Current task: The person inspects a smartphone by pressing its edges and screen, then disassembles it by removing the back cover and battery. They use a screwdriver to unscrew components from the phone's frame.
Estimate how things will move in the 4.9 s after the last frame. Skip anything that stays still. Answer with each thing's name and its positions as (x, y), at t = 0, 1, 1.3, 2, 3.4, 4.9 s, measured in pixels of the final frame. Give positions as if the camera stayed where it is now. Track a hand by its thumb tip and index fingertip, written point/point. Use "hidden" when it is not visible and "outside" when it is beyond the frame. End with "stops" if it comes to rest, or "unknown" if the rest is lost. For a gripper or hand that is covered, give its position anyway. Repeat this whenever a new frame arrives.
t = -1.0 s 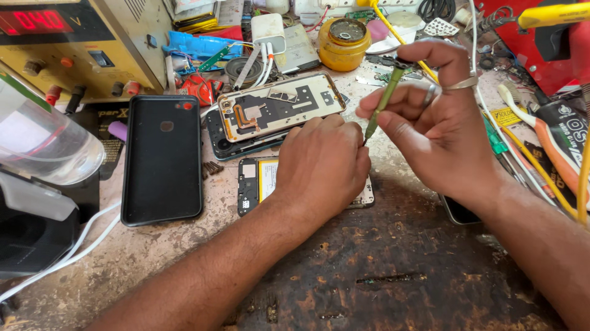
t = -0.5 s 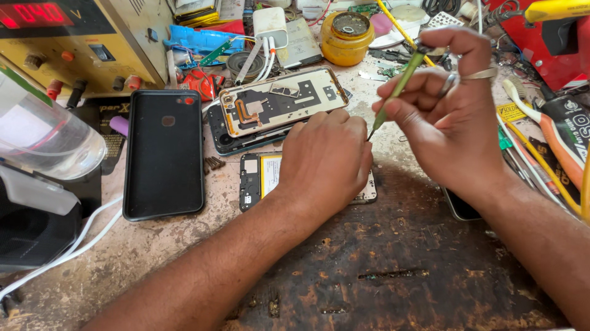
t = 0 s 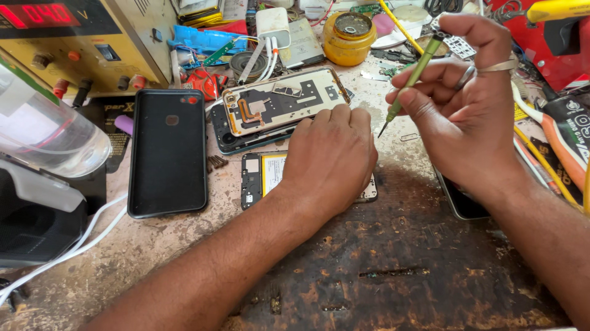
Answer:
green precision screwdriver: (411, 81) (403, 104) (401, 108) (399, 115) (388, 117) (384, 127)
left hand: (364, 139)/(357, 131) (373, 215)/(352, 142) (365, 221)/(354, 138) (365, 220)/(356, 138) (364, 185)/(365, 156) (363, 178)/(363, 162)
right hand: (400, 96)/(442, 30) (399, 119)/(437, 64) (397, 124)/(432, 71) (383, 136)/(425, 84) (387, 134)/(413, 80) (376, 151)/(400, 96)

